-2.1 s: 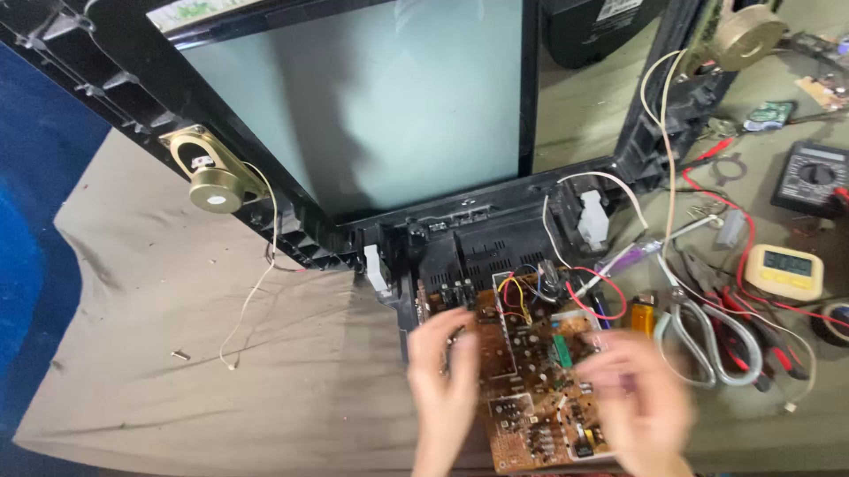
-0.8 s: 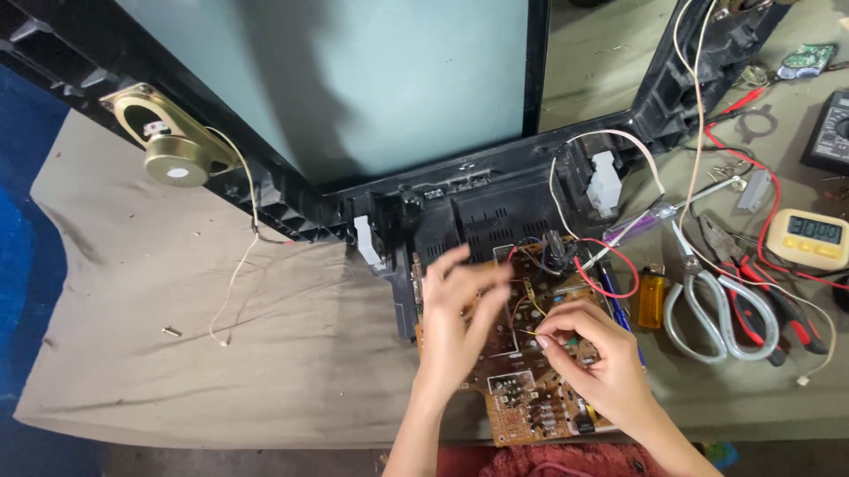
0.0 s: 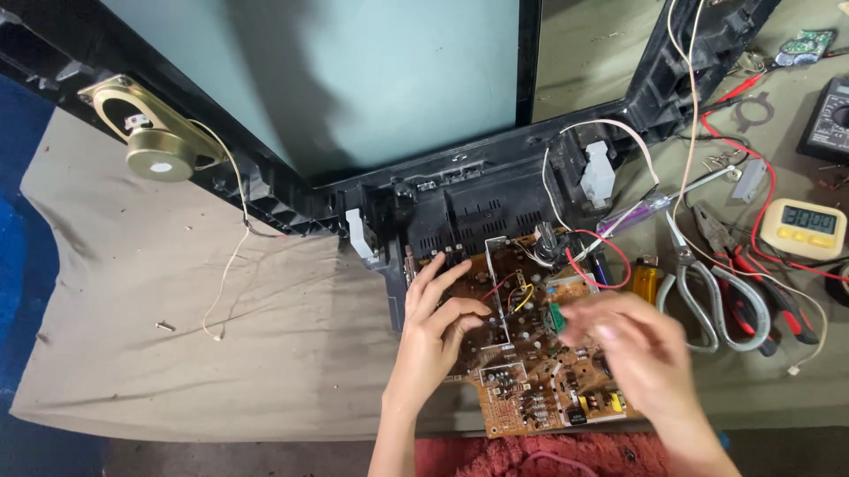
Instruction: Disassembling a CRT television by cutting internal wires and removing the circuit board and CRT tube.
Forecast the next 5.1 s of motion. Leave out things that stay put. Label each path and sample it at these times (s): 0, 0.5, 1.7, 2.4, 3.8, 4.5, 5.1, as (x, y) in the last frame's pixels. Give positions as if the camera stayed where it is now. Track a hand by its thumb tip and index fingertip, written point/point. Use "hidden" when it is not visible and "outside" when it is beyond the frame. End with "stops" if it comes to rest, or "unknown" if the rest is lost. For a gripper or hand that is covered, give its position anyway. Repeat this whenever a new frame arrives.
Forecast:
grey-handled scissors: (699, 286) (699, 286) (690, 281) (661, 310) (567, 376) (540, 364) (539, 361)
left hand: (478, 314)/(484, 313) (542, 342)/(539, 305) (509, 351)/(513, 337) (502, 340)/(492, 316) (511, 299)/(515, 265) (478, 310)/(494, 257) (467, 313)/(488, 254)
right hand: (601, 332)/(581, 315) (645, 331)/(634, 316) (695, 314)/(708, 295) (686, 333)/(687, 314) (623, 405)/(533, 399) (576, 372)/(511, 391) (558, 360)/(509, 379)

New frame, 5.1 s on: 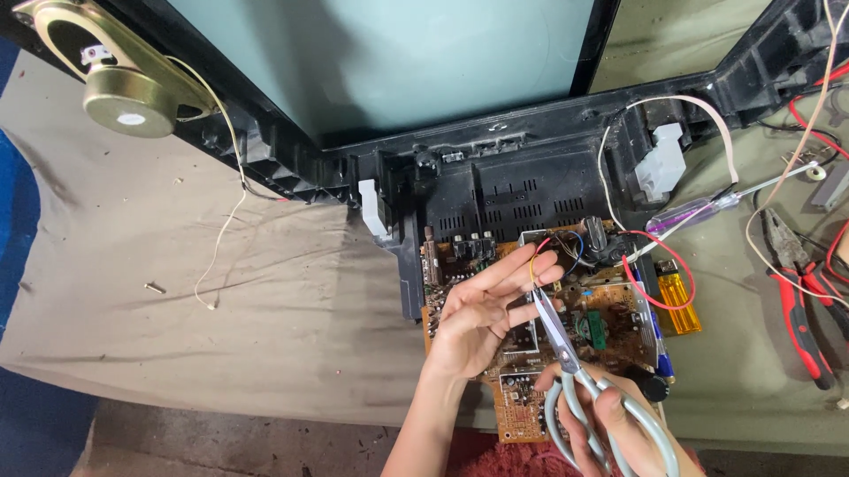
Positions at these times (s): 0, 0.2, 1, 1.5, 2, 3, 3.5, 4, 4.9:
grey-handled scissors: (580, 382) (576, 382) (570, 377) (568, 377) (570, 373) (572, 373) (587, 384) (583, 372) (582, 364)
right hand: (607, 389)/(537, 391) (598, 394)/(531, 389) (587, 396)/(529, 383) (594, 384)/(528, 384) (599, 390)/(531, 383) (585, 384)/(534, 388) (644, 387)/(546, 402) (633, 379)/(544, 394) (632, 369)/(533, 384)

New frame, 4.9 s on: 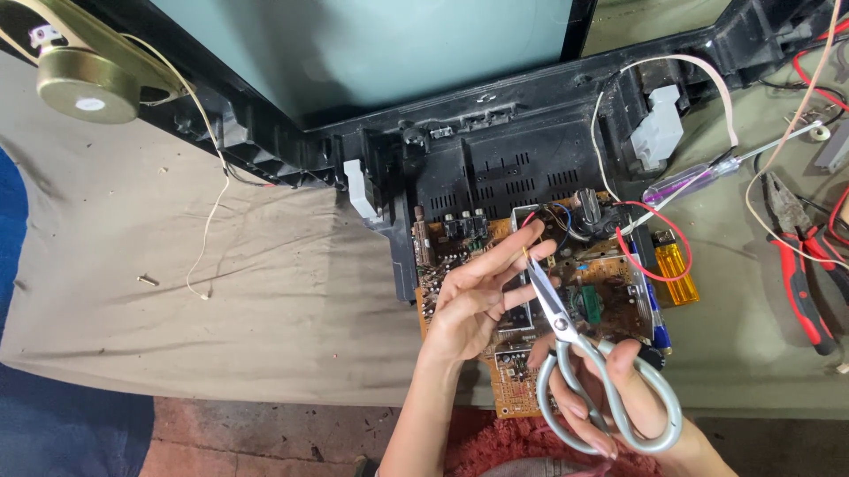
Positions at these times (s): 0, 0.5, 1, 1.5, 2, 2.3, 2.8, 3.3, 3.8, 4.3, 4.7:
grey-handled scissors: (577, 344) (574, 341) (573, 342) (573, 342) (570, 344) (570, 346) (571, 353) (566, 362) (584, 370) (664, 388) (665, 398)
left hand: (501, 302)/(528, 237) (500, 304)/(526, 236) (498, 301)/(525, 236) (498, 301)/(525, 236) (493, 304)/(524, 229) (498, 301)/(525, 236) (499, 298)/(523, 233) (502, 296)/(527, 237) (531, 298)/(534, 246) (560, 308)/(547, 250) (547, 312)/(534, 297)
right hand: (628, 349)/(528, 366) (623, 350)/(531, 366) (622, 348)/(533, 364) (627, 349)/(533, 370) (619, 355)/(528, 374) (611, 361)/(532, 372) (585, 363)/(533, 362) (544, 377)/(535, 359) (580, 380)/(544, 373) (667, 418)/(604, 370) (686, 433)/(605, 376)

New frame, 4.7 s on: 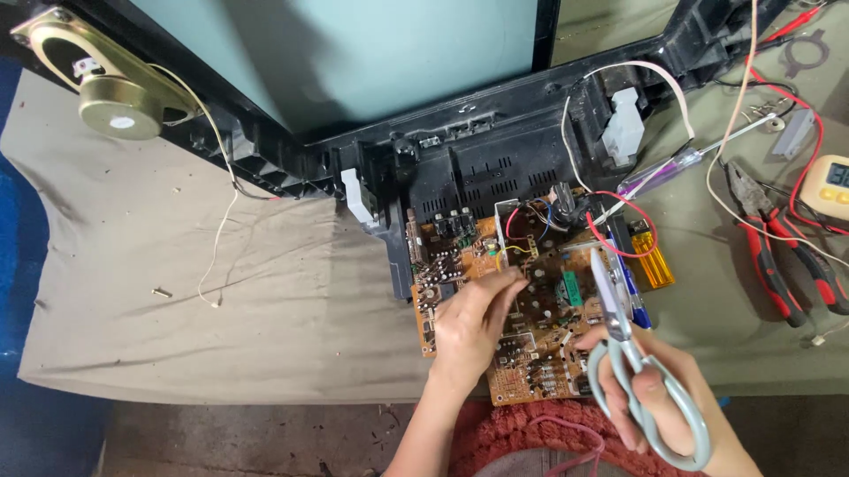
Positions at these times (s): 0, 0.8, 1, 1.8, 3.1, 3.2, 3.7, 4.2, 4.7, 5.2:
grey-handled scissors: (629, 355) (687, 282) (675, 287) (677, 284) (696, 300) stops
left hand: (524, 289)/(509, 275) (468, 283)/(483, 284) (489, 280)/(485, 275) (509, 293)/(521, 287) (257, 205)/(253, 196) (269, 192)/(243, 180) (288, 177)/(241, 182) (291, 180)/(264, 197) (282, 189)/(255, 193) (284, 178)/(259, 188)
right hand: (642, 378)/(579, 344) (678, 310)/(727, 274) (671, 311)/(703, 280) (683, 298)/(706, 277) (766, 191)/(819, 143) (735, 131)/outside (663, 73)/(762, 20) (686, 91)/(787, 14) (573, 349)/(642, 275) (626, 331)/(659, 266)

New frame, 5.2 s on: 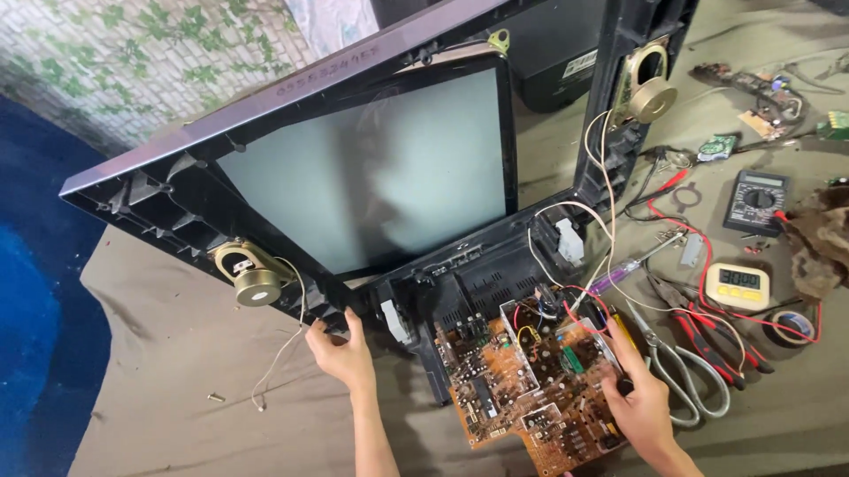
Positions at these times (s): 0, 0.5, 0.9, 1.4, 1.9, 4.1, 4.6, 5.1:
brown circuit board: (533, 376) (537, 375) (546, 400) (556, 430) (560, 436) hidden hidden hidden
left hand: (346, 313)/(328, 323) (345, 307)/(331, 318) (347, 304)/(328, 316) (344, 311)/(327, 321) (498, 386)/(490, 368) (465, 293)/(479, 281) (500, 308)/(508, 295) (404, 325)/(378, 320)
right hand: (611, 376)/(613, 324) (610, 371)/(621, 305) (622, 394)/(609, 345) (635, 453)/(622, 383) (642, 460)/(624, 391) unknown

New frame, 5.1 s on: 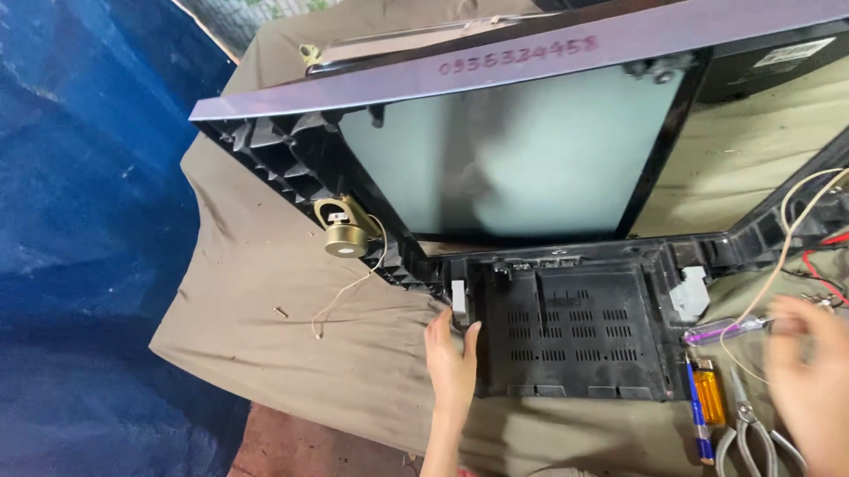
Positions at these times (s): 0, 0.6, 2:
black TV front frame with speakers: (557, 253) (555, 257) (561, 284)
left hand: (475, 325)/(449, 309) (467, 315)/(452, 319) (462, 334)/(424, 325)
right hand: (756, 325)/(756, 297) (662, 290)/(704, 264) (677, 329)/(719, 301)

